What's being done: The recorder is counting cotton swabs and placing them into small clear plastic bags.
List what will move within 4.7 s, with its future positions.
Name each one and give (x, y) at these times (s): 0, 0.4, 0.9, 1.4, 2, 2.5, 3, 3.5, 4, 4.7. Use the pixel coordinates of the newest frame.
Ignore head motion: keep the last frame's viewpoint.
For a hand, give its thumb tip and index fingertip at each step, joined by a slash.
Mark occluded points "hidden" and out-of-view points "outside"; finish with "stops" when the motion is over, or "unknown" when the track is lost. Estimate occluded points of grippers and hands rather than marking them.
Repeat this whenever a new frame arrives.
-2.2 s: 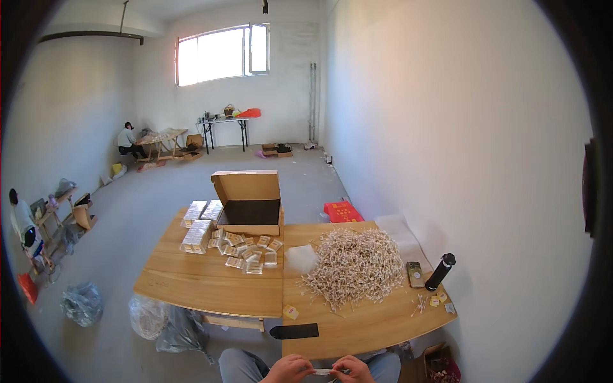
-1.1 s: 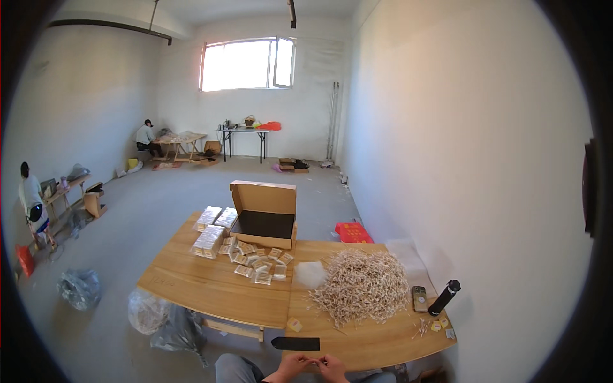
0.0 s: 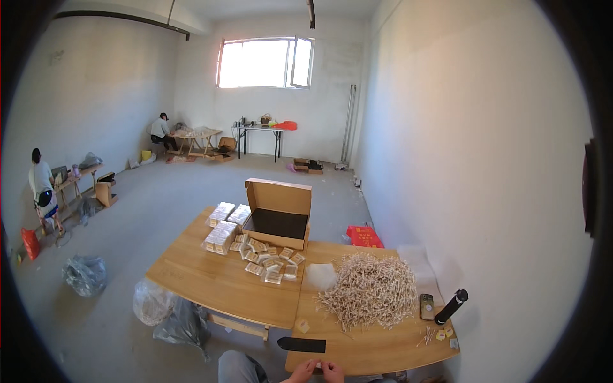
small clear bag filled with cotton swabs: (319, 366) (321, 365) (320, 367) (320, 366) outside outside (278, 259) stops
left hand: (315, 364)/(320, 359) (315, 360)/(322, 359) (317, 364)/(323, 360) (317, 365)/(322, 359) outside outside (275, 314)/(275, 317) (311, 330)/(307, 329) (307, 303)/(306, 297) (301, 366)/(300, 367)
right hand: (324, 362)/(321, 363) (324, 360)/(324, 361) (323, 361)/(323, 362) (324, 362)/(323, 362) outside outside (337, 379)/(339, 379) (343, 351)/(347, 346) (339, 355)/(343, 350) (328, 352)/(327, 352)

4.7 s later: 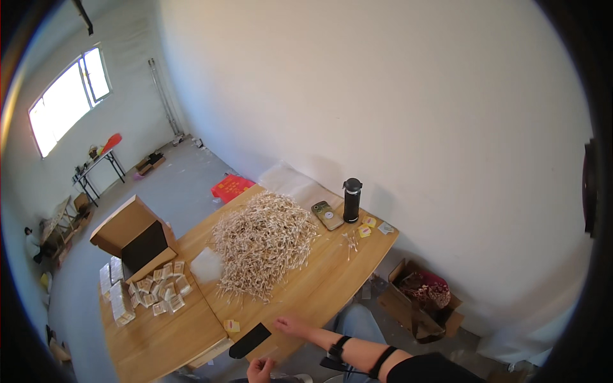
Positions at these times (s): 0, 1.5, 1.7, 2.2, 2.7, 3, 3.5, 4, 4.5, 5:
empty small clear plastic bag: (264, 366) outside outside outside outside (252, 373) (227, 357) (228, 352) (240, 346) (237, 351)
left hand: (268, 358)/(269, 359) outside outside outside outside/(291, 375) (271, 375)/(257, 366) (242, 359)/(231, 350) (243, 351)/(237, 338) (262, 343)/(247, 330) (291, 331)/(282, 325)
right hand: (275, 327)/(276, 326) outside (296, 382)/outside outside outside (288, 352)/(276, 349) (293, 319)/(289, 311) (292, 319)/(289, 311) (290, 320)/(286, 312) (346, 218)/(365, 204)

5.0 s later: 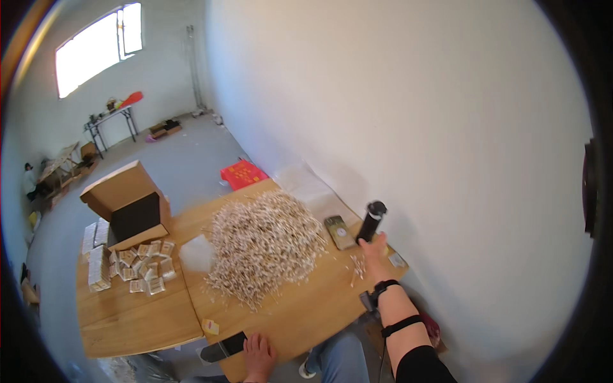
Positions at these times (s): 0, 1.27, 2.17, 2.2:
black thermos bottle: (371, 223) hidden outside outside
left hand: (276, 344)/(268, 336) outside (276, 373)/(256, 368) (274, 369)/(254, 367)
right hand: (364, 242)/(386, 232) outside outside/(265, 365) outside/(264, 365)

